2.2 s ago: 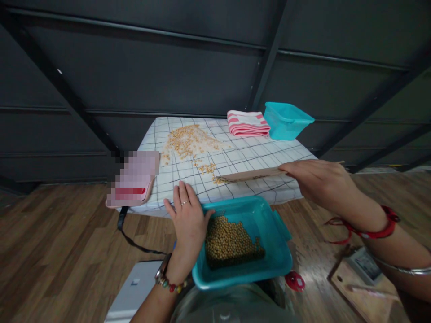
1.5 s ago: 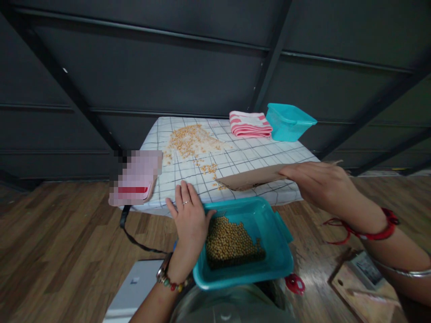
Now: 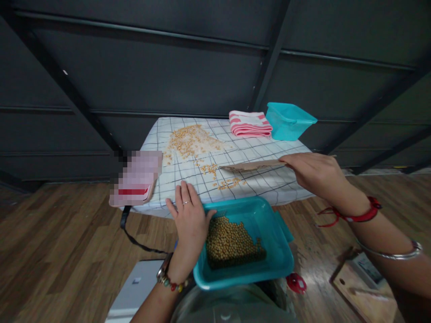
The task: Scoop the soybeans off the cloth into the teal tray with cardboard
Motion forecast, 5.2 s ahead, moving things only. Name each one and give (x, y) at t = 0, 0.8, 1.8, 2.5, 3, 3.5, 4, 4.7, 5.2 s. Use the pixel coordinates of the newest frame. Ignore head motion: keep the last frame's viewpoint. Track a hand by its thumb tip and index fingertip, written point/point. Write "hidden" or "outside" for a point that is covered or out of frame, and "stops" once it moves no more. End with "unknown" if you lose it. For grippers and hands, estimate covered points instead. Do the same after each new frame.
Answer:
brown cardboard sheet: (273, 163) (280, 174) (285, 194) (294, 203) (265, 172) (251, 160) (250, 160) (250, 161) (251, 167)
right hand: (297, 164)/(279, 162) (306, 173)/(286, 171) (311, 198)/(292, 196) (328, 208)/(308, 201) (284, 172)/(267, 172) (273, 161)/(254, 160) (269, 159)/(251, 158) (270, 163)/(250, 162) (270, 169)/(253, 169)

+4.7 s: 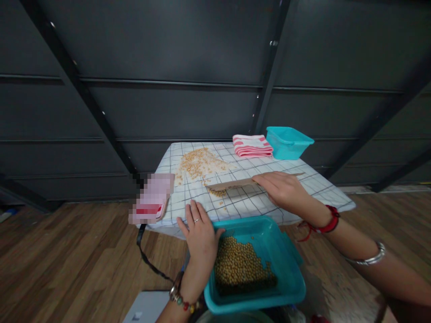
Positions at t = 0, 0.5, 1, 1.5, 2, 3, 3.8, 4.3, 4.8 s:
brown cardboard sheet: (252, 181) (254, 187) (254, 184) (256, 191) (260, 188) (268, 202) (280, 206) (256, 176) (247, 172)
right hand: (270, 183)/(253, 181) (270, 188)/(255, 188) (273, 185)/(254, 185) (273, 191)/(259, 194) (282, 187)/(264, 188) (290, 199)/(275, 201) (310, 207)/(287, 202) (273, 175)/(257, 173) (260, 172)/(245, 170)

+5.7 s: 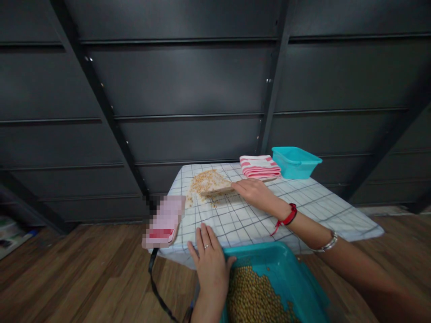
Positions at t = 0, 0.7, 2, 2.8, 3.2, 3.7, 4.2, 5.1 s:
brown cardboard sheet: (233, 188) (237, 190) (245, 194) (258, 202) (253, 202) (258, 202) (261, 209) (260, 211)
right hand: (238, 188)/(232, 188) (245, 190)/(237, 190) (253, 193)/(244, 193) (275, 203)/(259, 202) (266, 202)/(253, 202) (275, 202)/(260, 202) (279, 208)/(264, 208) (277, 211)/(262, 212)

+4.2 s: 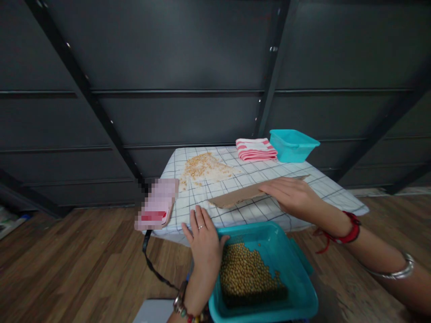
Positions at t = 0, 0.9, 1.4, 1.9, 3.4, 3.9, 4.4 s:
brown cardboard sheet: (256, 191) (255, 193) (265, 198) (259, 199) (280, 202) (278, 197) (273, 194)
right hand: (275, 190)/(259, 190) (272, 192)/(257, 194) (293, 198)/(273, 200) (280, 197)/(264, 201) (309, 201)/(292, 203) (300, 197)/(285, 199) (300, 187)/(280, 191)

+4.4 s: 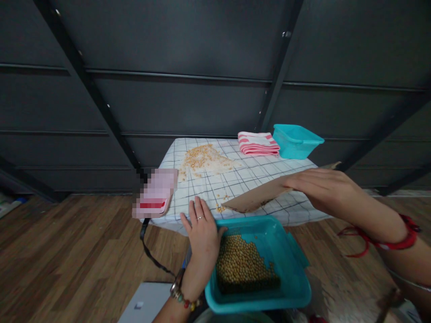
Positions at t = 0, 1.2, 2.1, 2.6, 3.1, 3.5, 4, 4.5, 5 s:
brown cardboard sheet: (276, 188) (267, 185) (261, 184) (260, 181) (256, 177) (272, 181) (267, 189) (275, 188) (276, 192)
right hand: (305, 182)/(284, 186) (290, 179)/(274, 181) (285, 182)/(267, 184) (282, 180)/(264, 181) (275, 177)/(259, 178) (297, 180)/(276, 179) (285, 183)/(270, 185) (295, 184)/(279, 186) (301, 189)/(280, 192)

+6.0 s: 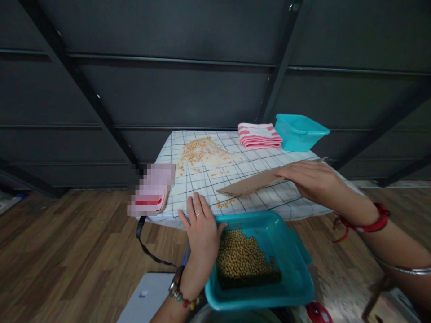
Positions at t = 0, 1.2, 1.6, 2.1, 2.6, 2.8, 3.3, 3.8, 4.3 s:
brown cardboard sheet: (271, 178) (260, 172) (260, 169) (266, 167) (287, 181) (291, 182) (300, 200) (311, 211) (271, 186)
right hand: (292, 174)/(275, 175) (279, 173)/(261, 174) (278, 172)/(260, 171) (289, 169)/(268, 167) (315, 179)/(294, 179) (317, 182)/(292, 180) (331, 201)/(302, 200) (346, 213)/(321, 209) (286, 182)/(268, 182)

